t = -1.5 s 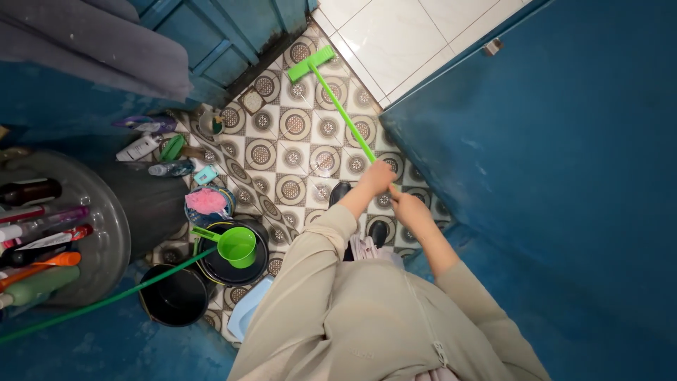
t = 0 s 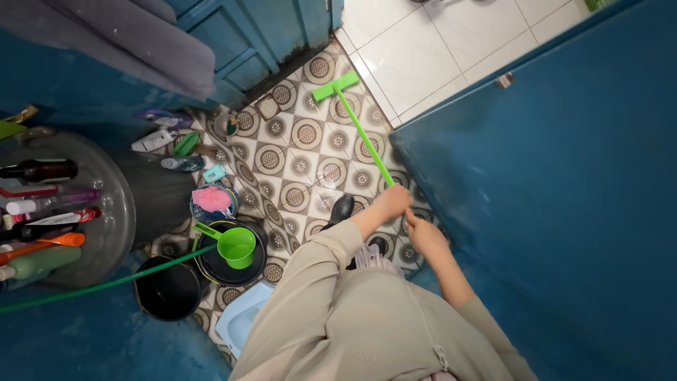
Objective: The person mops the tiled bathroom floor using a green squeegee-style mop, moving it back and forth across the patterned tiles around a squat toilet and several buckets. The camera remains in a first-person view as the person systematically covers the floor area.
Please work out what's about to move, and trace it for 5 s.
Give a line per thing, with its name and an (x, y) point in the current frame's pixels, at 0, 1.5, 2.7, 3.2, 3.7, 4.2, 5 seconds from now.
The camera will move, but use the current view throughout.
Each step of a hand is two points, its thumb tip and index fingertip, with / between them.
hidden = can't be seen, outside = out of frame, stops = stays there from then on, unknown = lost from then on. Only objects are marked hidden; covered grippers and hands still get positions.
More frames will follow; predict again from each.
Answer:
green long-handled squeegee mop: (365, 138) (365, 172) (352, 176) (365, 207) (312, 150) (335, 180) (328, 195)
left hand: (407, 202)/(407, 206) (413, 241)/(417, 237) (397, 227)/(400, 222) (420, 266)/(424, 258) (352, 196)/(356, 197) (383, 225)/(386, 225) (376, 240)/(380, 243)
right hand: (407, 223)/(406, 209) (420, 265)/(415, 248) (410, 255)/(409, 236) (431, 289)/(432, 274) (359, 219)/(361, 208) (394, 255)/(396, 242) (387, 269)/(389, 258)

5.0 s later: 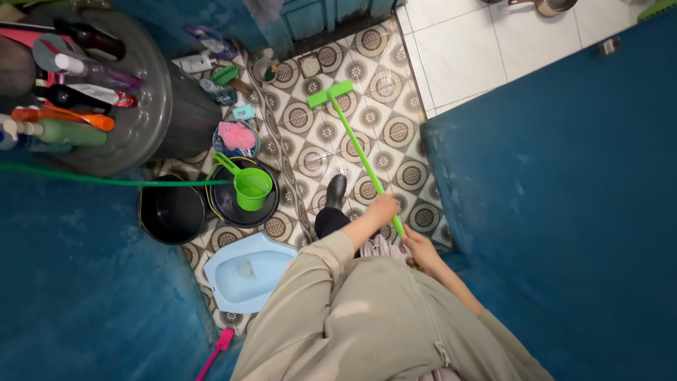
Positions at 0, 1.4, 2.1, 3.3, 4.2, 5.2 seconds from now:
green long-handled squeegee mop: (360, 151) (350, 174) (340, 163) (309, 137) (355, 198) (325, 148)
left hand: (393, 208)/(397, 211) (389, 227)/(393, 223) (385, 213)/(386, 215) (347, 183)/(348, 186) (410, 254)/(413, 256) (365, 199)/(369, 202)
right hand: (402, 234)/(405, 226) (398, 247)/(399, 236) (395, 237)/(396, 227) (350, 207)/(353, 199) (422, 281)/(423, 268) (374, 222)/(376, 213)

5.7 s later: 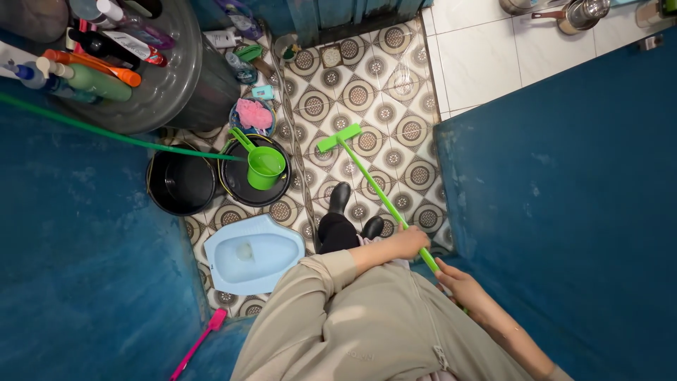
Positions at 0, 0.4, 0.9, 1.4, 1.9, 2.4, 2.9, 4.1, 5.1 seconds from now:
green long-handled squeegee mop: (377, 188) (344, 145) (342, 129) (392, 193) (370, 147) (368, 115) (395, 183) (438, 143) (443, 138)
left hand: (415, 247)/(426, 250) (374, 203)/(382, 205) (373, 182)/(376, 187) (422, 253)/(430, 262) (389, 210)/(395, 212) (386, 182)/(386, 185) (411, 264)/(410, 268) (463, 218)/(465, 222) (463, 207)/(463, 209)
right hand: (436, 270)/(435, 259) (385, 224)/(386, 215) (380, 203)/(383, 195) (440, 283)/(441, 271) (397, 235)/(400, 225) (390, 201)/(394, 195) (424, 280)/(426, 274) (488, 238)/(486, 231) (483, 234)/(482, 226)

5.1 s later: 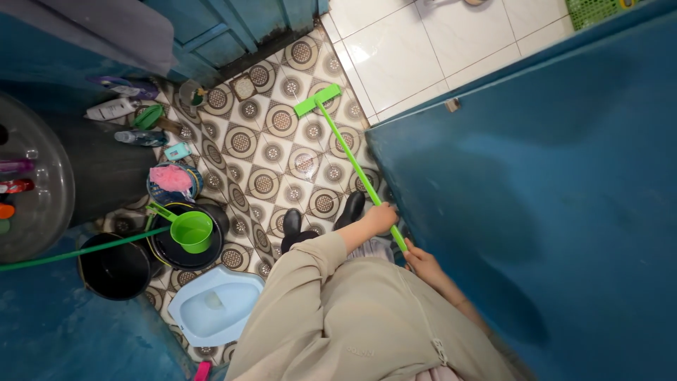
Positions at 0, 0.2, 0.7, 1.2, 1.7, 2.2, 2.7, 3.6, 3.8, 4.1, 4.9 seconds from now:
green long-handled squeegee mop: (352, 159) (353, 160) (328, 135) (352, 200) (335, 160) (331, 118) (362, 191) (329, 112) (338, 132) (362, 189) (314, 121)
left hand: (391, 221)/(391, 222) (389, 220)/(390, 222) (358, 190)/(358, 189) (385, 279)/(391, 275) (367, 229)/(371, 228) (369, 183)/(372, 184) (399, 276)/(405, 271) (368, 176)/(371, 177) (384, 200)/(382, 202) (405, 278)/(407, 270) (357, 184)/(358, 184)
right hand: (404, 252)/(404, 242) (403, 252)/(403, 242) (364, 211)/(365, 203) (388, 302)/(395, 290) (370, 254)/(375, 244) (373, 205)/(376, 197) (409, 295)/(414, 286) (373, 198)/(375, 190) (388, 224)/(389, 215) (418, 291)/(422, 280) (361, 205)/(362, 198)

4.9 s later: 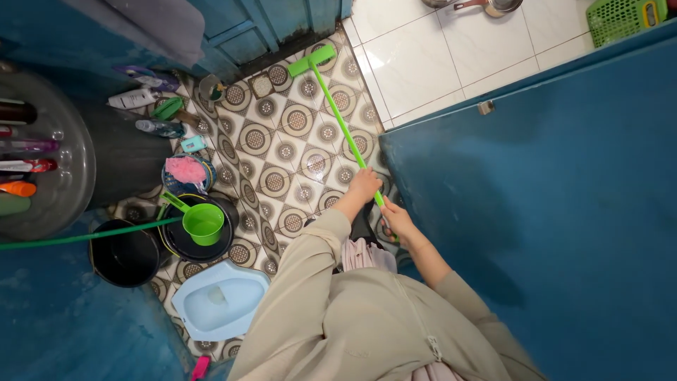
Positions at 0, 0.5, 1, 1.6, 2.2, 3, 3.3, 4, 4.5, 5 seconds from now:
green long-handled squeegee mop: (340, 121) (364, 185) (342, 174) (319, 139) (343, 202) (316, 158) (341, 212) (279, 161) (327, 226) (284, 193)
left hand: (377, 186)/(378, 186) (409, 258)/(410, 256) (383, 246)/(386, 242) (364, 199)/(365, 202) (385, 276)/(387, 268) (365, 223)/(367, 225) (395, 288)/(393, 281) (322, 210)/(325, 211) (384, 294)/(387, 287) (337, 243)/(340, 242)
right hand: (383, 207)/(383, 200) (421, 279)/(423, 267) (393, 265)/(396, 253) (371, 224)/(373, 216) (395, 288)/(399, 273) (375, 247)/(375, 236) (405, 303)/(407, 287) (321, 236)/(323, 226) (388, 318)/(391, 303) (343, 268)/(343, 256)

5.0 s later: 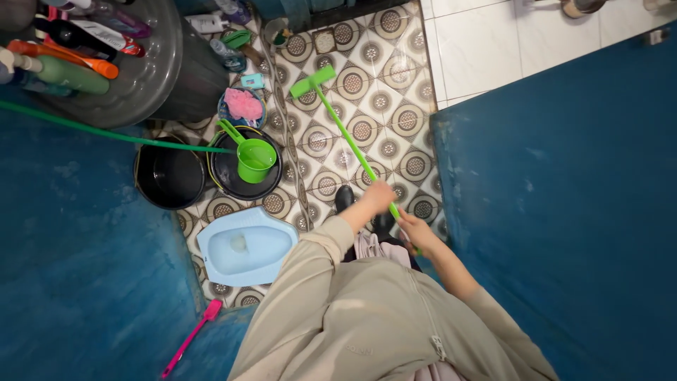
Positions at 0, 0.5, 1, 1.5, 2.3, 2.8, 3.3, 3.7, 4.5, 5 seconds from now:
green long-handled squeegee mop: (348, 139) (346, 135) (374, 185) (328, 121) (374, 163) (351, 105) (408, 132) (414, 117) (405, 83) (392, 129)
left hand: (388, 200)/(390, 200) (386, 195)/(389, 195) (427, 261)/(431, 251) (366, 181)/(365, 182) (413, 243)/(420, 235) (385, 174)/(385, 170) (440, 216)/(452, 211) (440, 201)/(452, 197) (429, 153)/(431, 155) (445, 202)/(447, 196)
right hand: (400, 220)/(399, 210) (398, 214)/(397, 205) (440, 274)/(440, 263) (370, 199)/(371, 192) (422, 257)/(426, 247) (388, 188)/(390, 180) (461, 227)/(460, 217) (465, 209)/(465, 199) (445, 173)/(443, 164) (471, 212)/(466, 204)

